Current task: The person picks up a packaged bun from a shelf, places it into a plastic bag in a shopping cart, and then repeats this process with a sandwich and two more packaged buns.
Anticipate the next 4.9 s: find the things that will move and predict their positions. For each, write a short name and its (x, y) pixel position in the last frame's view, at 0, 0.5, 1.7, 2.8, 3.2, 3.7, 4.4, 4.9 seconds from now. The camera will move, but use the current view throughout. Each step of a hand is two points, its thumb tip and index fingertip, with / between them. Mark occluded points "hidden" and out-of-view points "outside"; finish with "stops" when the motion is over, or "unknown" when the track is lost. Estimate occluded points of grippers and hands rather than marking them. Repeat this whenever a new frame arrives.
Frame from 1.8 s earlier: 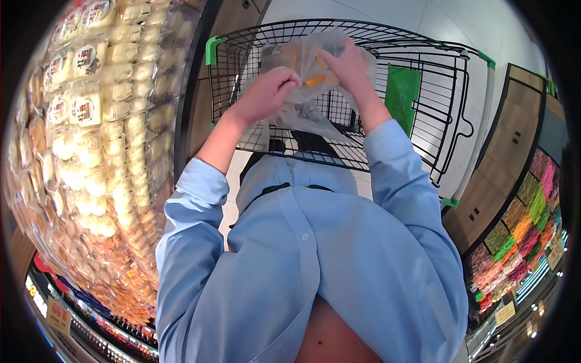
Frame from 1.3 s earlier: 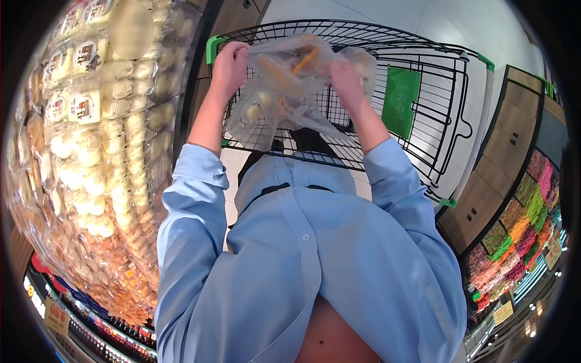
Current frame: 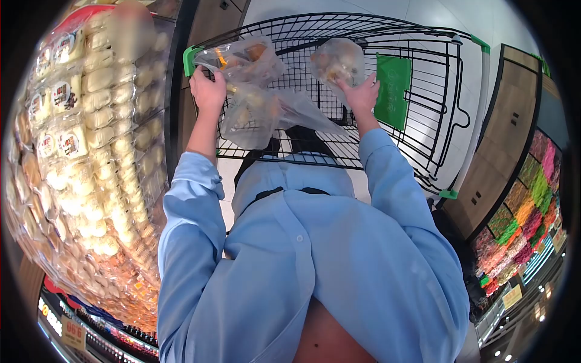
black wire shopping cart with green trim: (338, 98) (337, 97) (337, 97) (337, 97) (337, 97) (337, 97) (326, 89) (332, 81)
clear bag of brown and white snacks: (338, 62) (335, 66) (307, 60) stops
small clear bag with orange pastry: (298, 109) (298, 109) (286, 110) (304, 106) (304, 107) (303, 111) (310, 95) (310, 95)
clear bag of white buns: (251, 115) (251, 115) (253, 112) (254, 106) (254, 104) (254, 108) (260, 90) (260, 90)
left hand: (218, 71)/(201, 68) (241, 105)/(229, 86) (245, 122)/(235, 101) (262, 146)/(257, 133) (257, 146)/(256, 141) (223, 153)/(219, 138) (212, 167)/(200, 145) (213, 160)/(197, 140)
right hand: (345, 78)/(370, 78) (343, 58)/(342, 63) (305, 118)/(305, 115) (318, 126)/(323, 108) (312, 134)/(315, 130) (306, 156)/(309, 146) (311, 155)/(308, 148) (304, 145)/(301, 138)

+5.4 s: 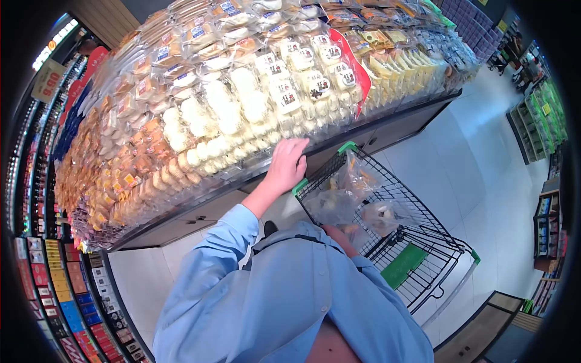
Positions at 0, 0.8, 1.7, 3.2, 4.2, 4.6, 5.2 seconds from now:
black wire shopping cart with green trim: (383, 236) (394, 226) (397, 213) stops
clear bag of white buns: (333, 206) (333, 206) (333, 206) (353, 189) (343, 192) (347, 188) (347, 188)
packaged white bun: (286, 97) (286, 93) (253, 166) (364, 190) hidden hidden hidden
left hand: (302, 158)/(306, 141) (292, 108)/(287, 86) (230, 158)/(261, 156) (347, 196)/(346, 181) (324, 142)/(325, 132) (317, 92)/(300, 86) (314, 92)/(306, 88)
right hand: (321, 235)/(320, 229) (334, 221)/(338, 217) (278, 172)/(275, 165) (363, 187)/(366, 182) (351, 188)/(353, 188) (338, 116)/(336, 111) (344, 136)/(339, 135)

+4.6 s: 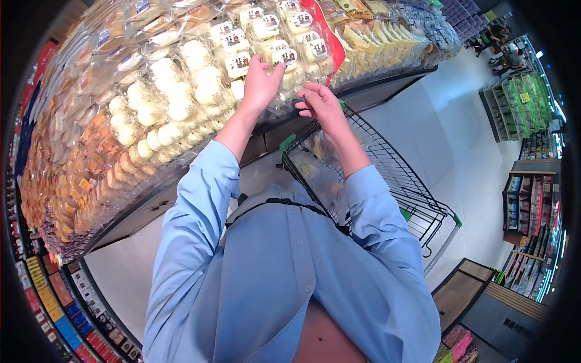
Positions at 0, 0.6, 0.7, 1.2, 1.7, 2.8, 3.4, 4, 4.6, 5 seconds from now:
packaged white bun with red bean label: (283, 56) (279, 57) (279, 71) (276, 161) (274, 171) (274, 159) (298, 166) (349, 174) (333, 183) hidden
left hand: (283, 65)/(261, 58) (279, 65)/(269, 60) (275, 81)/(270, 76) (268, 163)/(274, 154) (263, 158)/(271, 162) (269, 163)/(274, 156) (292, 170)/(302, 168) (338, 194)/(344, 170) (307, 172)/(306, 163) (309, 166)/(306, 157)
right hand: (307, 93)/(304, 86) (313, 115)/(307, 113) (315, 116)/(307, 115) (282, 154)/(277, 153) (287, 153)/(276, 158) (294, 164)/(294, 148) (314, 178)/(316, 161) (347, 182)/(350, 166) (329, 189)/(332, 177) (309, 174)/(315, 167)

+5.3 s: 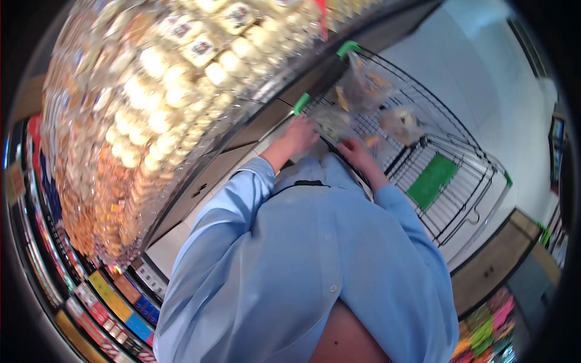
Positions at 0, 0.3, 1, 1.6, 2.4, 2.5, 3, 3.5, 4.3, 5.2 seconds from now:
black wire shopping cart with green trim: (398, 145) (398, 145) (409, 154) (408, 144) stops
packaged sandwich bread with blue label: hidden hidden (70, 95) (70, 95) (70, 95) (70, 95) (70, 95) (70, 95) (75, 98) (175, 146)
left hand: (314, 137)/(313, 125) (305, 143)/(312, 125) (308, 141)/(317, 123) (268, 182)/(261, 174) (279, 175)/(273, 167) (280, 173)/(275, 164) (253, 161)/(253, 151) (98, 169)/(94, 151) (68, 124)/(73, 122) (169, 178)/(174, 159)
right hand: (337, 147)/(342, 141) (345, 169)/(349, 161) (347, 166)/(348, 163) (343, 161)/(349, 152) (343, 155)/(353, 154) (343, 155)/(353, 154) (341, 160)/(352, 151) (157, 142)/(146, 121) (74, 107)/(79, 77) (176, 142)/(176, 125)

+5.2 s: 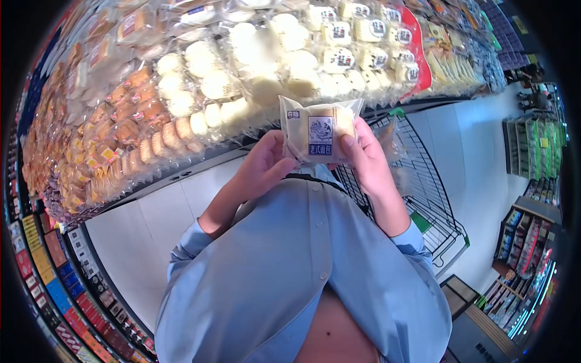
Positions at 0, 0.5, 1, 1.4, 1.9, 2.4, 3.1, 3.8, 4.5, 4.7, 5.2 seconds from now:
packaged sandwich bread with blue label: (320, 132) (379, 166) (410, 188) (418, 200) (386, 204) (371, 177) (370, 174) (365, 164) (366, 175) (359, 174) (360, 170)
left hand: (291, 159)/(296, 142) (369, 163)/(373, 157) (411, 184)/(408, 181) (406, 212)/(424, 202) (361, 168)/(360, 162) (368, 163)/(374, 163) (361, 153)/(369, 150) (355, 156)/(364, 151) (358, 156)/(356, 155) (355, 162)/(353, 162) (354, 169)/(355, 158)
right hand: (343, 135)/(333, 117) (406, 169)/(393, 161) (432, 189)/(424, 184) (428, 197)/(420, 188) (395, 196)/(385, 194) (382, 173)/(375, 170) (373, 177)/(374, 182) (367, 168)/(364, 170) (370, 185)/(368, 185) (352, 183)/(349, 186) (359, 183)/(356, 182)

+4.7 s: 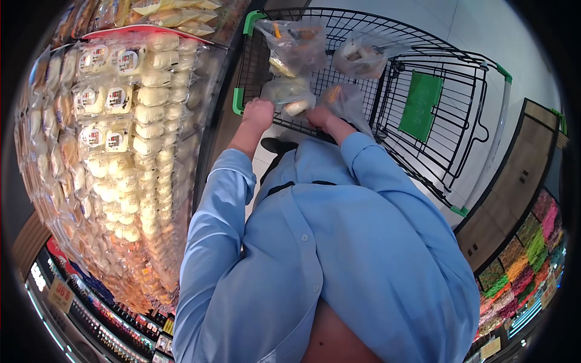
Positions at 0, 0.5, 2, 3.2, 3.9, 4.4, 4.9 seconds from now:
black wire shopping cart with green trim: (372, 93) (372, 93) (372, 93) (369, 92) (394, 88) (421, 74) (419, 50)
left hand: (266, 112)/(269, 111) (279, 113)/(272, 101) (253, 97)/(250, 97) (262, 138)/(263, 114) (278, 104)/(276, 78) (312, 85)/(304, 53) (320, 48)/(318, 21)
right hand: (304, 116)/(307, 119) (307, 112)/(304, 113) (312, 120)/(313, 119) (324, 142)/(327, 139) (370, 135)/(371, 133) (401, 121)/(402, 122) (406, 88)/(407, 90)

